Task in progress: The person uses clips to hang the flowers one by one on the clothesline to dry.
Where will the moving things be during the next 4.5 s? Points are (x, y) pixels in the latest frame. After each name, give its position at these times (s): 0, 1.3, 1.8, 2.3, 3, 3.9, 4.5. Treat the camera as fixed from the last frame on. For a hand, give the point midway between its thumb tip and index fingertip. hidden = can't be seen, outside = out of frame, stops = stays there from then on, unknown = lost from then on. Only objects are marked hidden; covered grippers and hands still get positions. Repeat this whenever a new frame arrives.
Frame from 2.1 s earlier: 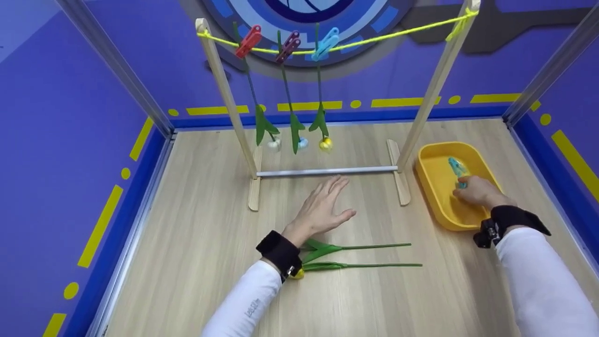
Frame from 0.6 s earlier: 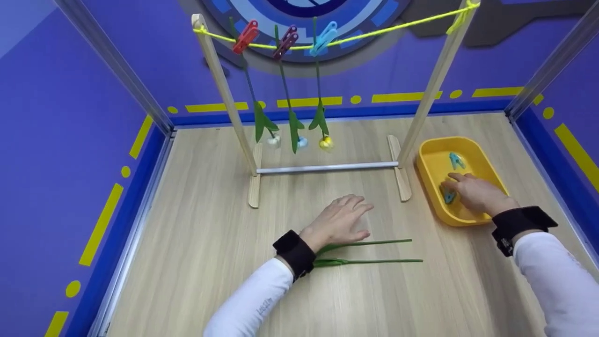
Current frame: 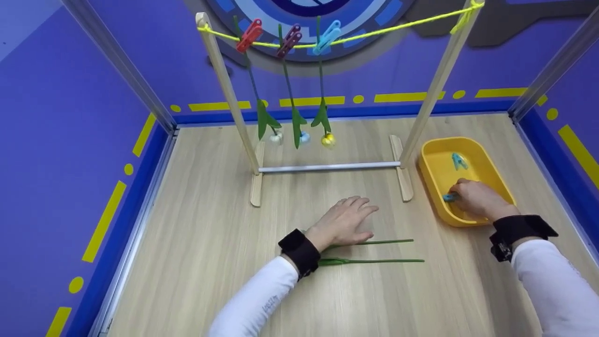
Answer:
light blue clothespin: (450, 198) (391, 185) (377, 191) (374, 195) (370, 201) stops
left hand: (378, 223) (367, 202) (368, 197) (372, 196) (368, 202) (362, 202) (362, 202)
right hand: (455, 201) (398, 189) (385, 196) (379, 199) (373, 203) stops

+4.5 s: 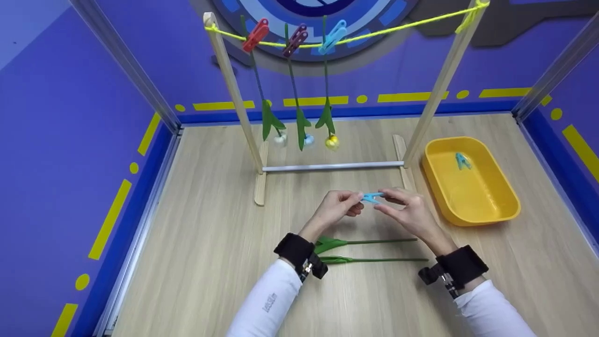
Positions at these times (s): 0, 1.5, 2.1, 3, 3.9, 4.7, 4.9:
light blue clothespin: (371, 198) (393, 195) (393, 196) (399, 195) (405, 190) stops
pink tulip: (350, 243) (350, 242) (350, 242) (347, 237) (342, 222) (336, 202) (338, 197)
left hand: (366, 201) (350, 242) (348, 241) (348, 239) (346, 228) (336, 213) (337, 208)
right hand: (380, 203) (402, 201) (402, 202) (406, 201) (413, 197) stops

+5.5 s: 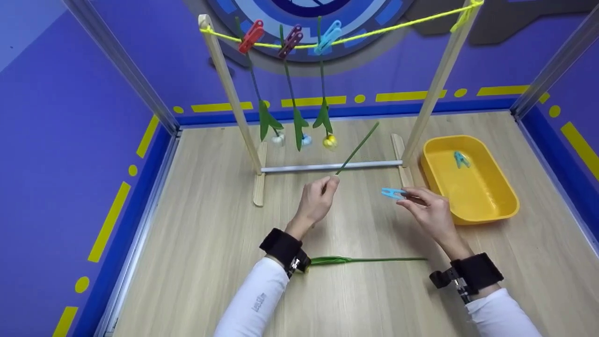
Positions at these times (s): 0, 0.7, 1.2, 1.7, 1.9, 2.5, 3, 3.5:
light blue clothespin: (393, 193) (391, 192) (392, 189) (392, 188) (393, 187) (397, 182) (404, 147) (397, 67)
pink tulip: (334, 176) (336, 166) (337, 151) (344, 120) (343, 110) (347, 104) stops
left hand: (335, 191) (338, 180) (339, 165) (347, 139) (348, 129) (355, 119) stops
right hand: (402, 200) (402, 199) (402, 197) (403, 196) (404, 195) (408, 188) (416, 152) (413, 71)

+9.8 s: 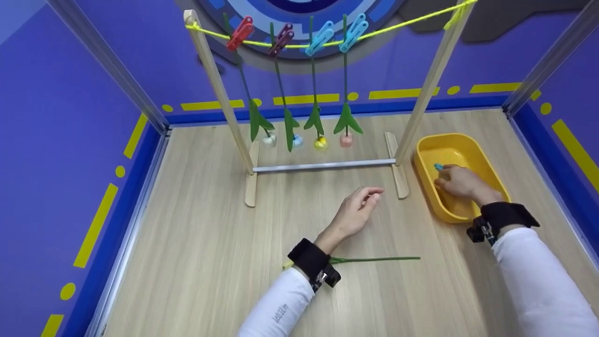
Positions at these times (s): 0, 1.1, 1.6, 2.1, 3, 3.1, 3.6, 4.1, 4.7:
light blue clothespin: (440, 168) (443, 173) (429, 159) (390, 180) (366, 199) (366, 199) (365, 196) stops
left hand: (383, 196) (372, 198) (368, 195) (363, 193) (365, 199) (365, 199) (360, 197) (357, 198) (349, 199)
right hand: (437, 180) (445, 179) (431, 166) (396, 186) (370, 202) (369, 202) (371, 198) stops

